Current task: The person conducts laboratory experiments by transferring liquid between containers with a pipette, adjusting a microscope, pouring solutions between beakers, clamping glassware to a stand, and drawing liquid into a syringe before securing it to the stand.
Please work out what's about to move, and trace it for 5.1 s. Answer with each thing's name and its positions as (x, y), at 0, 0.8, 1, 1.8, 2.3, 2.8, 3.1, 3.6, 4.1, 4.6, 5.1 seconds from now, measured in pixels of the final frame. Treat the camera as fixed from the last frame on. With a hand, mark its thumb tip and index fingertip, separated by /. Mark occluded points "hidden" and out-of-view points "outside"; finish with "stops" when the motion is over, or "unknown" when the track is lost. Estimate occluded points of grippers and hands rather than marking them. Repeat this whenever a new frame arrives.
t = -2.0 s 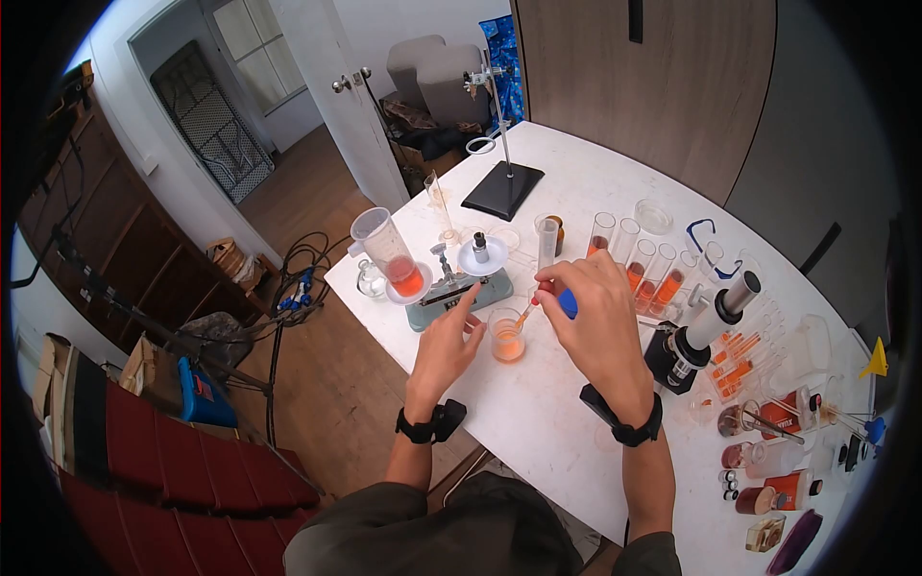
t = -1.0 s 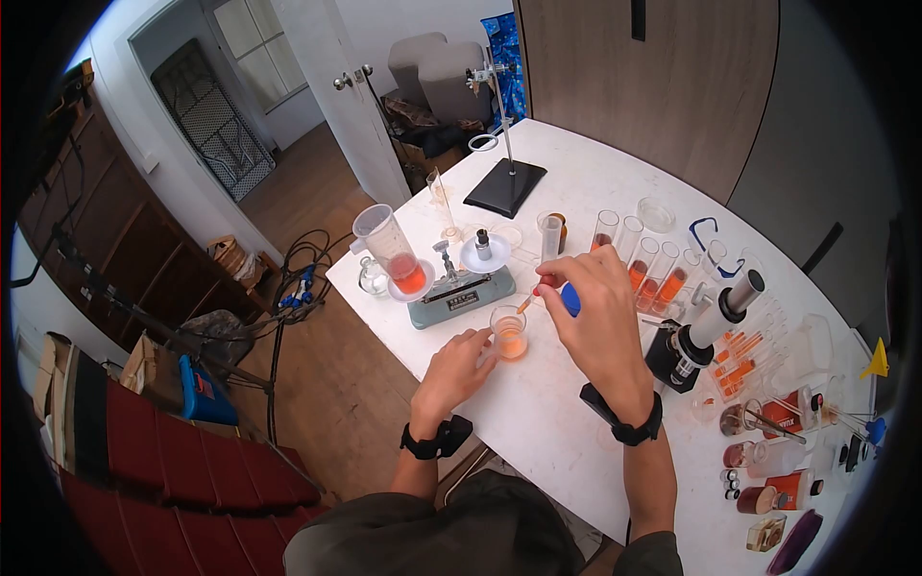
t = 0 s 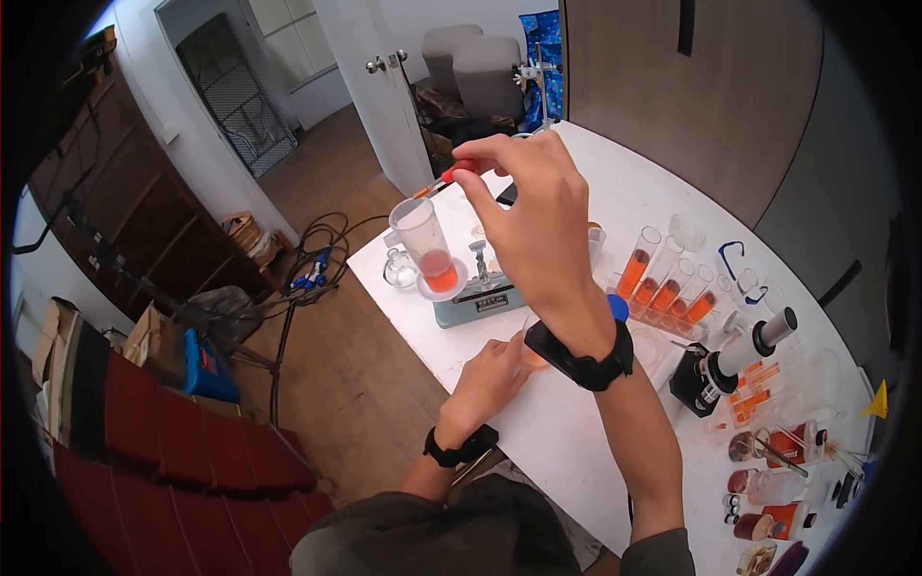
glass dropper with red bulb: (441, 181) (438, 184) (439, 185) (435, 185) (435, 186) (434, 189) (435, 187) (439, 185) (548, 223) (557, 307) (559, 321)
right hand: (461, 178)/(466, 162) (459, 180)/(461, 164) (460, 182)/(462, 166) (454, 182)/(458, 165) (453, 183)/(455, 167) (455, 186)/(456, 169) (454, 186)/(457, 167) (460, 185)/(463, 163) (578, 224)/(581, 200) (572, 299)/(577, 285) (564, 322)/(568, 312)

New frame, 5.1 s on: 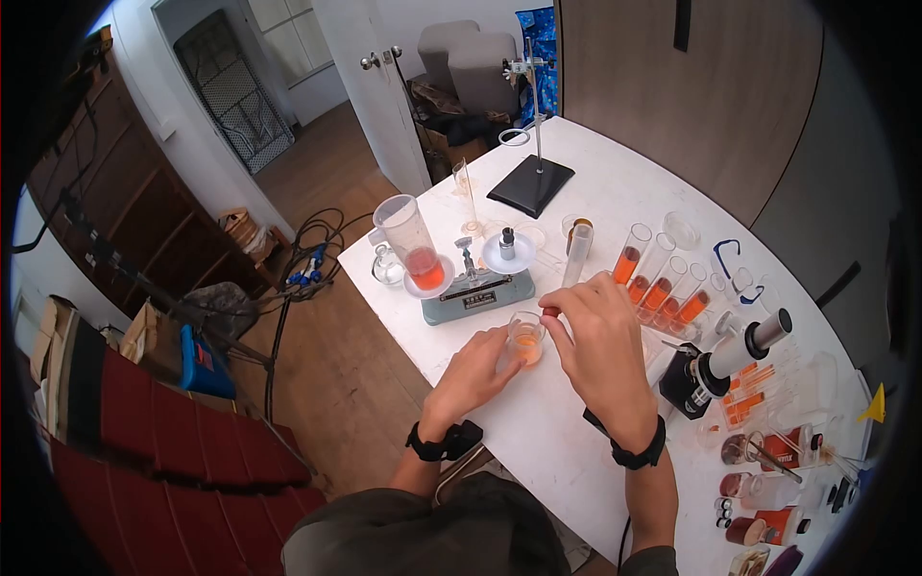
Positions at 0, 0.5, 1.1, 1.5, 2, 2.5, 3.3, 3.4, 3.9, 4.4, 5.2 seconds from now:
glass dropper with red bulb: (542, 320) (540, 330) (544, 329) (545, 323) (468, 181) (388, 192) (402, 223) (402, 225) (403, 228) (405, 229) (396, 197)
left hand: (519, 363)/(511, 329) (518, 364)/(511, 330) (523, 360)/(514, 325) (513, 360)/(505, 332) (509, 372)/(508, 339) (503, 379)/(503, 336) (497, 366)/(494, 336) (498, 367)/(494, 336) unknown
right hand: (547, 321)/(551, 310) (554, 323)/(551, 313) (552, 319)/(563, 316) (557, 316)/(567, 304) (493, 162)/(500, 148) (382, 169)/(394, 161) (395, 206)/(404, 195) (395, 208)/(405, 196) (397, 209)/(407, 199) (400, 211)/(409, 202) (396, 172)/(405, 164)

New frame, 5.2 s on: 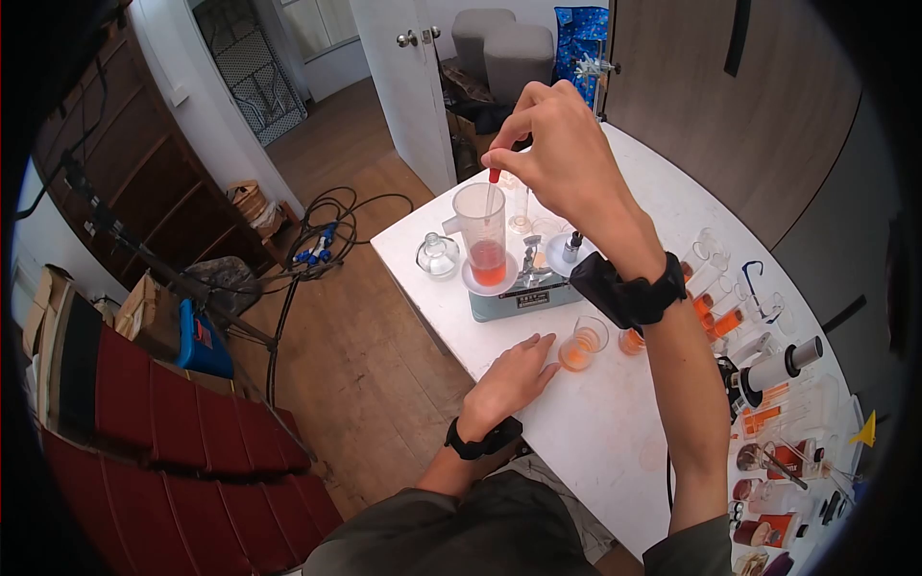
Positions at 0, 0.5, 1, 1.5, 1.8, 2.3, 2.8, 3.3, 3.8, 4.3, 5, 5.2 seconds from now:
glass dropper with red bulb: (491, 187) (492, 189) (498, 179) (508, 165) (588, 168) (625, 303) (615, 319) (619, 328) (618, 336) (626, 339) stops
right hand: (495, 160)/(505, 153) (497, 159)/(506, 155) (502, 150)/(514, 144) (515, 129)/(528, 126) (609, 136)/(622, 122) (641, 289)/(651, 279) (627, 309)/(638, 302) (630, 323)/(649, 317) (624, 332)/(648, 326) (635, 331)/(653, 327) stops

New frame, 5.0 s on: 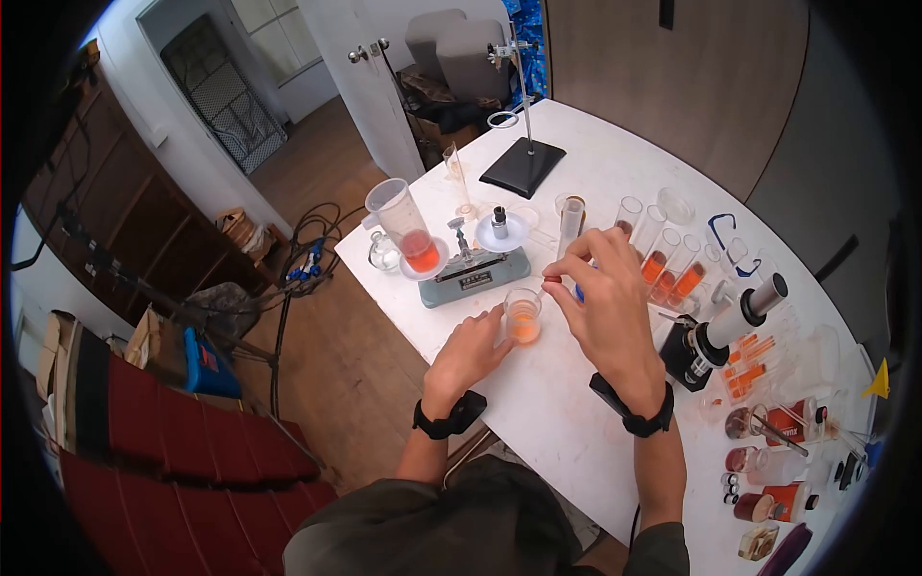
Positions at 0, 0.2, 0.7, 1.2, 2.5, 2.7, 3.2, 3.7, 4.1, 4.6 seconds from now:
glass dropper with red bulb: (542, 294) (536, 297) (535, 298) (538, 303) (544, 310) (542, 312) (543, 312) (543, 312) (543, 313) (550, 298)
left hand: (511, 344)/(502, 313) (512, 344)/(503, 313) (513, 342)/(502, 320) (512, 342)/(500, 323) (528, 334)/(519, 302) stops
right hand: (551, 288)/(560, 278) (544, 293)/(556, 282) (541, 294)/(553, 286) (548, 301)/(552, 290) (561, 307)/(565, 297) (561, 311)/(564, 300) (561, 311)/(564, 300) (562, 312)/(566, 301) (561, 312)/(565, 301) (566, 294)/(569, 281)

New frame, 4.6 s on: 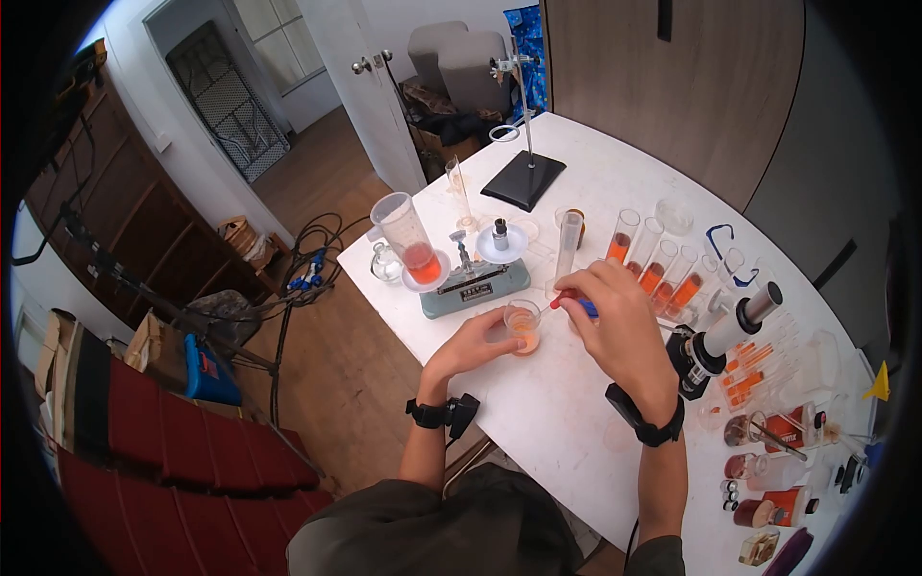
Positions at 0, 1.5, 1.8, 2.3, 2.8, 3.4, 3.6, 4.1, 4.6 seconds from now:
glass dropper with red bulb: (549, 308) (399, 212) (400, 220) (400, 222) (391, 192) (498, 198) (529, 254) (526, 254) (404, 179)
right hand: (565, 305)/(567, 292) (389, 191)/(396, 183) (389, 203)/(397, 191) (393, 208)/(399, 195) (386, 168)/(394, 155) (518, 167)/(527, 154) (548, 234)/(559, 220) (541, 246)/(552, 232) (421, 161)/(434, 150)

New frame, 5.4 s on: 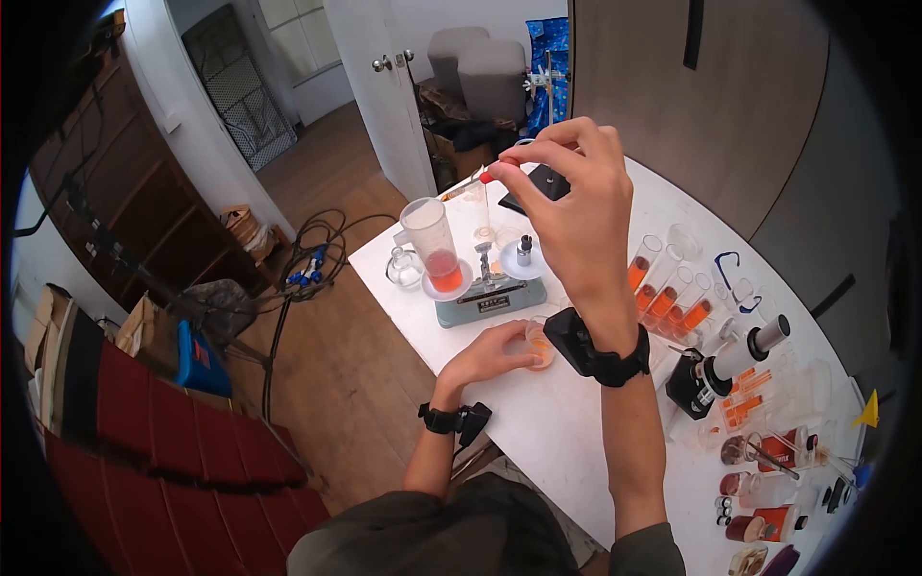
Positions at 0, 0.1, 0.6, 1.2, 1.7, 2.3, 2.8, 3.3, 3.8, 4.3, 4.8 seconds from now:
glass dropper with red bulb: (474, 183) (472, 185) (445, 191) (550, 243) (583, 278) (590, 287) (593, 292) (594, 294) stops
right hand: (497, 172)/(512, 159) (495, 175)/(507, 159) (464, 175)/(476, 165) (572, 231)/(585, 220) (602, 268)/(614, 260) (608, 275)/(619, 270) (614, 280)/(623, 271) (613, 282)/(622, 274) (611, 282)/(619, 276) stops

